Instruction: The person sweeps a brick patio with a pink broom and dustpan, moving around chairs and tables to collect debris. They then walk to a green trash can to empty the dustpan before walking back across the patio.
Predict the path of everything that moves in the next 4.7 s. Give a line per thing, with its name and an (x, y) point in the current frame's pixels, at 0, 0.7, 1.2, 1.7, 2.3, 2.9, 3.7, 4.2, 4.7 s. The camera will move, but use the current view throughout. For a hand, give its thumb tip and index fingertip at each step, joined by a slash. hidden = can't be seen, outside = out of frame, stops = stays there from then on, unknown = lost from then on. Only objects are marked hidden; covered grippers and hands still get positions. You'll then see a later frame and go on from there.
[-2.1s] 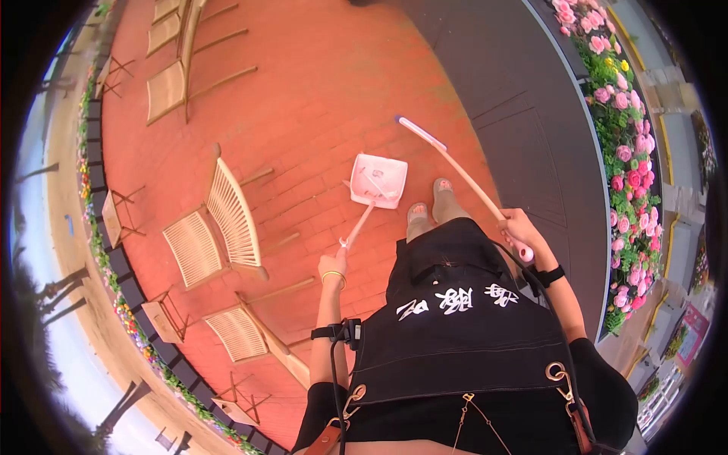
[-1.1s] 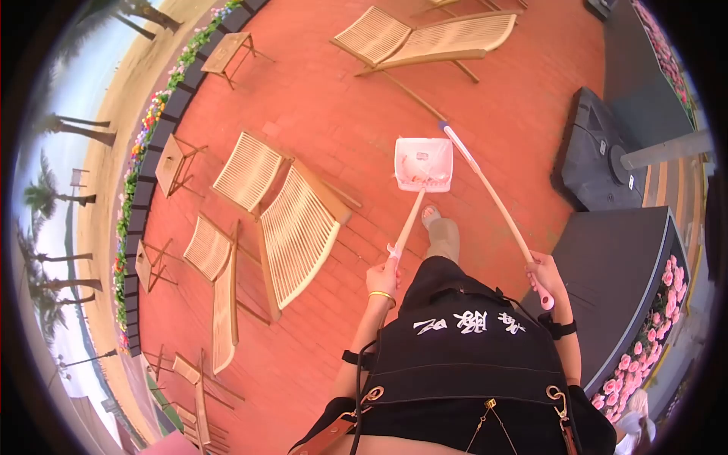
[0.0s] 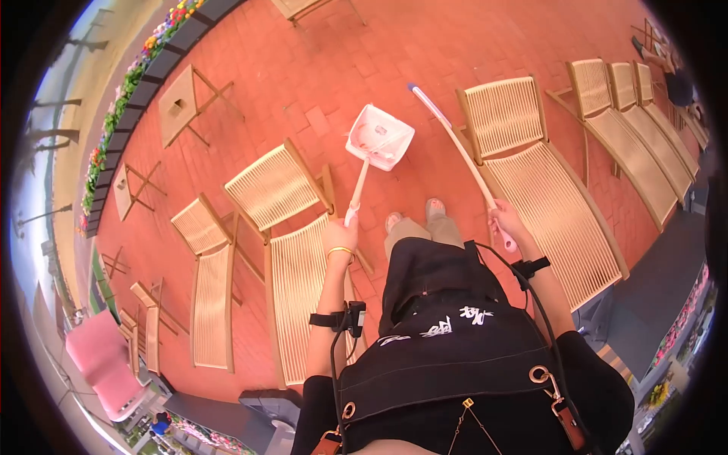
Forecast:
pink long-handled dustpan: (378, 141) (367, 70) (368, 61) (359, 67) (375, 80) (348, 69) (285, 69) (214, 81) (203, 81)
pink broom with purple bristles: (464, 157) (418, 105) (437, 102) (429, 106) (414, 82) (417, 54) (361, 47) (267, 41) (251, 60)
left hand: (356, 216)/(350, 229) (347, 89)/(335, 94) (348, 75)/(340, 79) (330, 77)/(317, 85) (334, 100)/(320, 120) (321, 90)/(311, 104) (255, 109)/(253, 126) (211, 115)/(213, 129) (196, 100)/(194, 116)
right hand: (490, 211)/(487, 206) (443, 150)/(439, 148) (446, 140)/(445, 138) (447, 143)/(443, 143) (447, 108)/(443, 109) (447, 82)/(445, 84) (387, 74)/(388, 75) (292, 37)/(294, 40) (274, 45)/(278, 50)

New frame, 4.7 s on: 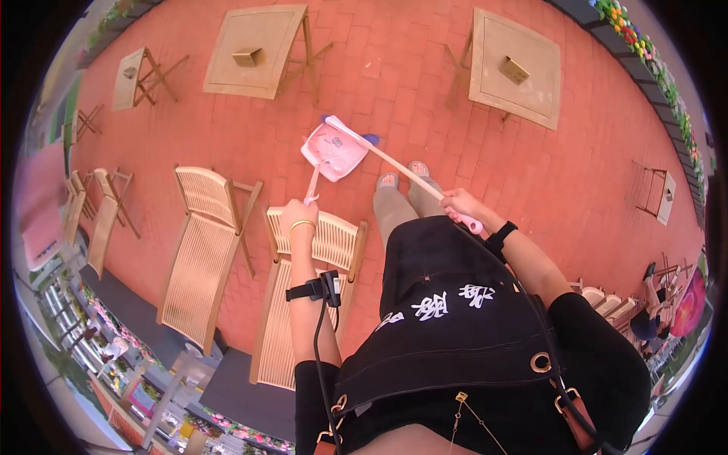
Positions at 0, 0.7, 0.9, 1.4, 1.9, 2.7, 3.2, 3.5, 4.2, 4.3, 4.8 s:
pink long-handled dustpan: (332, 154) (446, 143) (527, 161) (620, 235) (635, 255) (649, 269) (651, 265) (650, 265) (651, 266) (654, 269) (664, 252)
pink broom with purple bristles: (403, 169) (503, 211) (553, 248) (587, 304) (612, 292) (633, 294) (638, 289) (640, 278) (651, 290) (652, 290) (670, 282)
left hand: (315, 198)/(300, 210) (351, 156)/(332, 162) (460, 135)/(437, 135) (612, 205)/(603, 197) (640, 223)/(635, 215) (656, 250)/(654, 243) (655, 254)/(655, 248) (655, 257)/(655, 251) (660, 247)/(658, 246) (663, 249)/(662, 248) (670, 232)/(670, 229)
right hand: (443, 204)/(438, 199) (497, 248)/(493, 249) (533, 287)/(529, 287) (570, 317)/(569, 317) (604, 300)/(604, 301) (629, 298)/(627, 298) (635, 292)/(634, 291) (637, 286)/(636, 285) (649, 297)/(649, 295) (651, 296)/(651, 293) (669, 286)/(669, 282)

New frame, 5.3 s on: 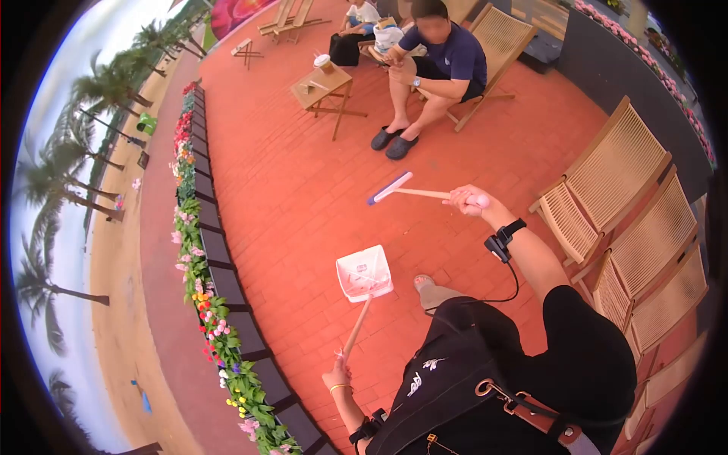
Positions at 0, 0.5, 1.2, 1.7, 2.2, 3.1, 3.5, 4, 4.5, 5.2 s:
pink long-handled dustpan: (365, 278) (287, 249) (266, 178) (285, 141) (276, 115) (271, 117) (272, 116) (275, 110) (278, 106) (287, 114)
pink broom with purple bristles: (427, 193) (391, 214) (316, 174) (355, 200) (333, 204) (316, 116) (310, 132) (299, 126) (304, 118) (289, 129)
left hand: (339, 354)/(346, 363) (266, 301)/(272, 309) (230, 218)/(232, 226) (230, 163)/(234, 169) (234, 135)/(232, 142) (229, 135)/(226, 144) (234, 132)/(231, 140) (252, 118)/(246, 123) (256, 112)/(252, 116) (259, 112)/(255, 114)
right hand: (451, 194)/(443, 201) (405, 222)/(408, 222) (325, 195)/(326, 198) (342, 209)/(340, 210) (319, 218)/(322, 219) (312, 133)/(318, 132) (307, 144)/(312, 145) (292, 135)/(295, 138) (289, 130)/(297, 134) (280, 138)/(287, 140)

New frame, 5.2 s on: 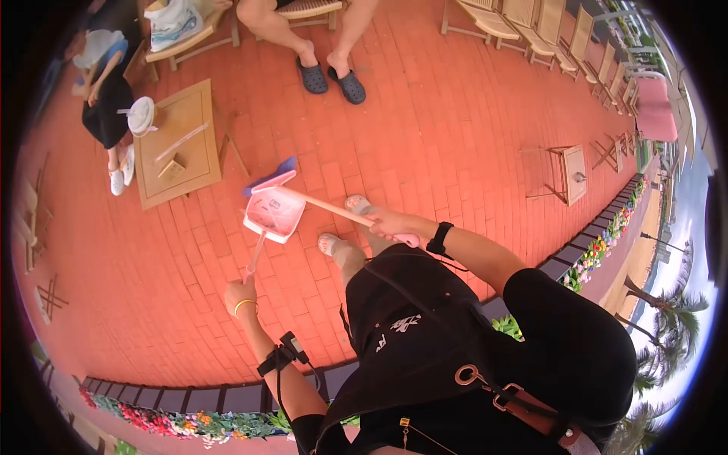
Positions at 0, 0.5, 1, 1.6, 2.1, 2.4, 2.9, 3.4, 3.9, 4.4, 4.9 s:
pink long-handled dustpan: (273, 215) (233, 273) (162, 374) (116, 365) (113, 361) (112, 363) (111, 360) (109, 370) (117, 376) (121, 386) (113, 377)
pink broom with purple bristles: (337, 210) (240, 278) (129, 361) (101, 329) (99, 337) (103, 355) (95, 338) (94, 346) (106, 359) (112, 359) (83, 352)
left hand: (250, 277)/(247, 289) (260, 355)/(271, 358) (209, 415)/(218, 413) (134, 390)/(142, 397) (126, 390)/(134, 397) (128, 393)/(136, 400) (126, 390)/(134, 397) (127, 398)/(135, 405) (134, 399)/(142, 405) stops
right hand: (374, 226)/(364, 218) (321, 279)/(310, 270) (146, 360)/(145, 353) (106, 328)/(108, 326) (104, 344)/(105, 338) (102, 355)/(105, 353) (96, 342)/(99, 335) (90, 344)/(93, 338) (95, 354)/(100, 350) (100, 353)/(104, 349) (79, 351)/(81, 347)

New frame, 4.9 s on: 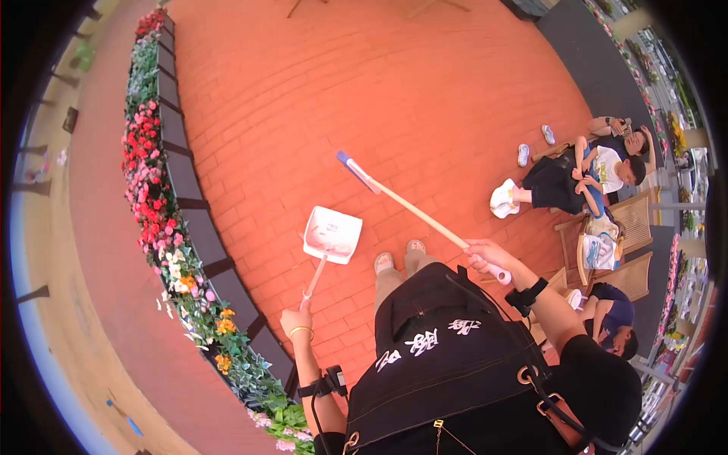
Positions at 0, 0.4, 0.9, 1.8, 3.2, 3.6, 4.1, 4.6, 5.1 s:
pink long-handled dustpan: (331, 238) (382, 110) outside outside outside outside stops
pink broom with purple bristles: (423, 216) (493, 139) (477, 41) outside outside outside outside outside outside
left hand: (307, 298)/(303, 314) (325, 173)/(325, 188) (350, 29)/(352, 39) outside outside outside outside stops
right hand: (467, 251)/(460, 245) (506, 184)/(503, 181) (488, 65)/(488, 66) outside outside outside outside outside outside

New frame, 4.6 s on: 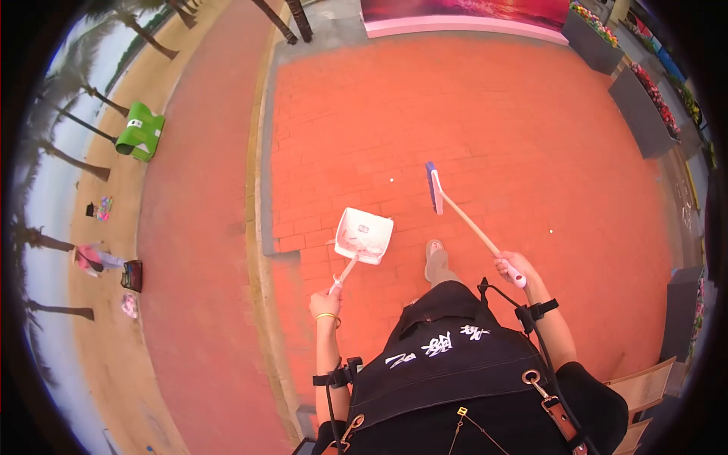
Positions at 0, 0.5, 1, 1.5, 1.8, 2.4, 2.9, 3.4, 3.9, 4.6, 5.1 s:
pink long-handled dustpan: (363, 239) (349, 151) (369, 127) (385, 119) (383, 119) (404, 109) (395, 108) (448, 115) (466, 164) (618, 362) (659, 403)
pink broom with purple bristles: (473, 227) (425, 145) (424, 131) (442, 141) (435, 121) (506, 131) (497, 143) (491, 172) (535, 268) outside outside
left hand: (339, 282)/(339, 292) (333, 182)/(324, 195) (341, 151)/(324, 160) (358, 136)/(345, 142) (353, 137)/(343, 141) (338, 126)/(335, 137) (341, 137)/(333, 143) (394, 126)/(369, 129) (383, 126)/(358, 130) (631, 343)/(624, 338) unknown
right hand: (497, 252)/(495, 254) (446, 164)/(449, 164) (467, 152)/(462, 156) (473, 162)/(469, 167) (483, 146)/(477, 151) (518, 179)/(517, 179) (510, 186)/(512, 186) (488, 225)/(487, 225) (517, 325)/(514, 326) outside outside

